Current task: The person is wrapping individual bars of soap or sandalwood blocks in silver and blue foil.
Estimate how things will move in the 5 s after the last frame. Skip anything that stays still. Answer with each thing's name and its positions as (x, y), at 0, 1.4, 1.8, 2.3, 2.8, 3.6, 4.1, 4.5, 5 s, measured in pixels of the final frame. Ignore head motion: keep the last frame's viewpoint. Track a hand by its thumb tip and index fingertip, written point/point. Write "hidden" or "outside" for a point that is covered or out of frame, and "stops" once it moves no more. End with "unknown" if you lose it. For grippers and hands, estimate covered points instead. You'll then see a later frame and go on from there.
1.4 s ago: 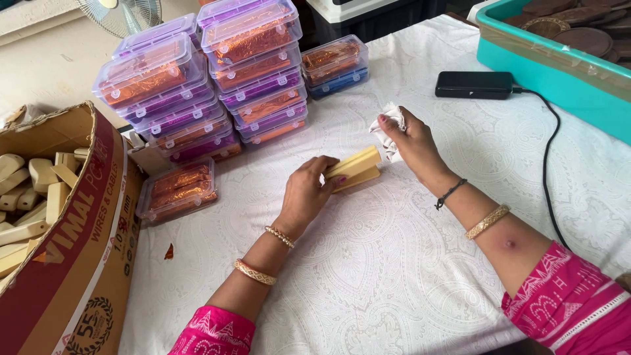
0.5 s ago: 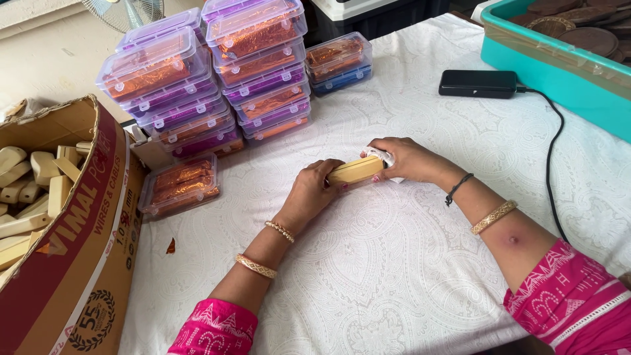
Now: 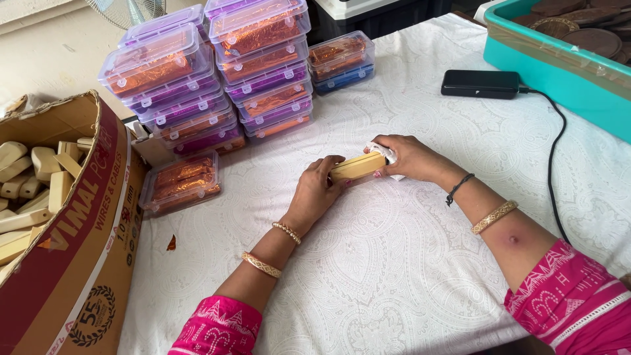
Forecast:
stack of pale yellow wooden blocks: (358, 167) (355, 164) (345, 165) (351, 162) (353, 162) (351, 162) (354, 145) (343, 141) (350, 144)
white wiping cloth: (385, 155) (390, 123) (361, 165) (377, 152) (380, 149) (378, 153) (374, 149) (349, 176) (378, 139)
left hand: (347, 184)/(341, 160) (348, 181)/(335, 163) (342, 179)/(332, 161) (342, 172)/(332, 155) (341, 176)/(331, 151) (343, 182)/(334, 152) (347, 172)/(339, 152) (341, 165)/(328, 146) (331, 158)/(344, 161)
right hand: (375, 177)/(373, 143) (371, 138)/(375, 125) (366, 179)/(338, 150) (374, 169)/(354, 144) (376, 157)/(366, 141) (375, 147)/(365, 136) (387, 121)/(366, 122) (363, 145)/(345, 151) (378, 123)/(372, 106)

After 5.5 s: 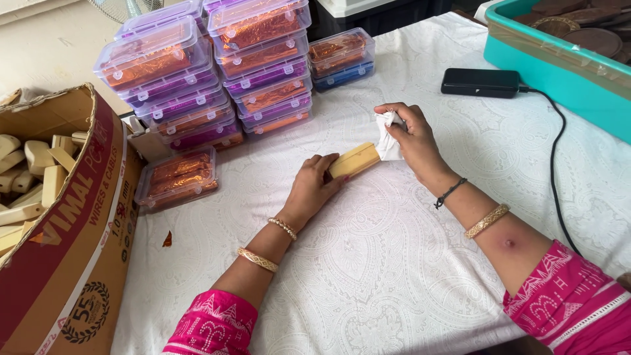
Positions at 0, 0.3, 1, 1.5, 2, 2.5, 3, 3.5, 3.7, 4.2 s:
stack of pale yellow wooden blocks: (354, 161) (357, 162) (339, 166) (357, 163) (357, 165) (355, 159) (357, 158) stops
white wiping cloth: (388, 136) (391, 141) (351, 163) (381, 151) (390, 159) (387, 154) (392, 156) stops
right hand: (387, 127)/(376, 113) (386, 135)/(376, 123) (351, 172)/(341, 148) (368, 159)/(366, 144) (377, 179)/(369, 153) (377, 170)/(366, 149) (380, 167)/(366, 143) (381, 167)/(368, 146) (382, 166)/(368, 146) (382, 163)/(370, 140)

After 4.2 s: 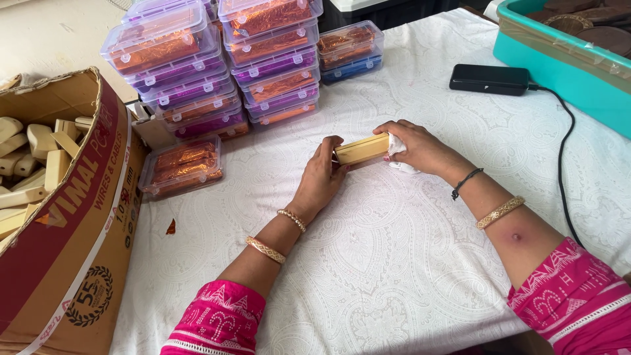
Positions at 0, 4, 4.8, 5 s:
stack of pale yellow wooden blocks: (362, 150) (339, 162) stops
white wiping cloth: (397, 151) (139, 240) stops
left hand: (346, 166)/(340, 143) outside outside outside

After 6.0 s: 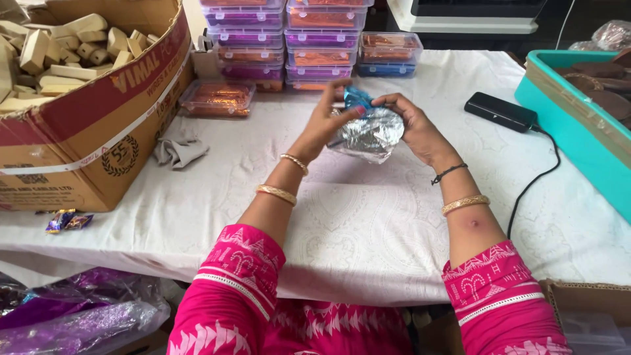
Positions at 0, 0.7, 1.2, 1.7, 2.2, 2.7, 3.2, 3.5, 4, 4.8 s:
stack of pale yellow wooden blocks: hidden hidden hidden hidden hidden hidden (430, 94) (378, 116) (366, 138) (365, 139)
silver and blue foil sheet: (368, 128) (369, 129) (372, 123) (366, 118) (356, 114) (351, 119) (364, 145) (364, 147) stops
left hand: (358, 107)/(350, 81) (362, 122)/(353, 83) (372, 131)/(358, 96) (348, 127)/(352, 96) (326, 129)/(330, 85) (320, 134)/(325, 94) (341, 155)/(343, 120) (343, 153)/(341, 118) (341, 145)/(341, 113) (345, 145)/(348, 125)
right hand: (379, 131)/(372, 106) (384, 117)/(386, 104) (395, 105)/(400, 100) (395, 107)/(391, 86) (410, 110)/(407, 87) (383, 137)/(378, 123) (432, 105)/(439, 93) (386, 125)/(387, 110) (377, 147)/(374, 130) (377, 149)/(380, 131)

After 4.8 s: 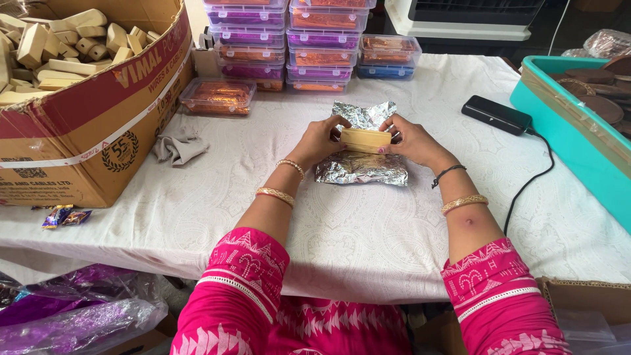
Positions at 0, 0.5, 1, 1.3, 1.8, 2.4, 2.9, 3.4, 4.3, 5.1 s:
silver and blue foil sheet: (362, 150) (362, 150) (362, 150) (362, 150) (361, 154) (364, 154) (368, 164) (368, 162) (371, 164) (374, 163)
left hand: (345, 147)/(348, 126) (347, 143)/(346, 130) (349, 151)/(350, 131) (350, 150)/(350, 130) (352, 115)/(344, 98) (347, 122)/(347, 115) (351, 141)/(353, 134) (346, 155)/(350, 151) (363, 156)/(373, 134) (359, 151)/(374, 131)
right hand: (377, 151)/(380, 133) (378, 142)/(378, 138) (375, 142)/(376, 135) (376, 159)/(376, 135) (378, 160)/(378, 137) (375, 157)/(378, 139) (381, 167)/(378, 121) (384, 165)/(382, 150) (387, 153)/(387, 141) (382, 149)/(381, 131)

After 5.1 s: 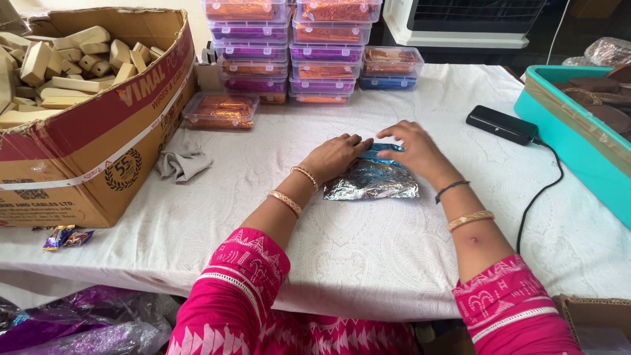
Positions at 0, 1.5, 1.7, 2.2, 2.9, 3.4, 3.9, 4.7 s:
left hand: (358, 160)/(372, 139) (337, 169)/(353, 161) (346, 166)/(351, 161) (352, 167)/(360, 143) (352, 161)/(361, 141) (353, 169)/(360, 147) (350, 173)/(360, 150) (350, 164)/(361, 152)
right hand: (381, 157)/(379, 139) (389, 172)/(384, 160) (387, 170)/(383, 161) (383, 167)/(384, 149) (384, 165)/(384, 146) (384, 168)/(385, 148) (385, 170)/(386, 154) (387, 202)/(382, 181)

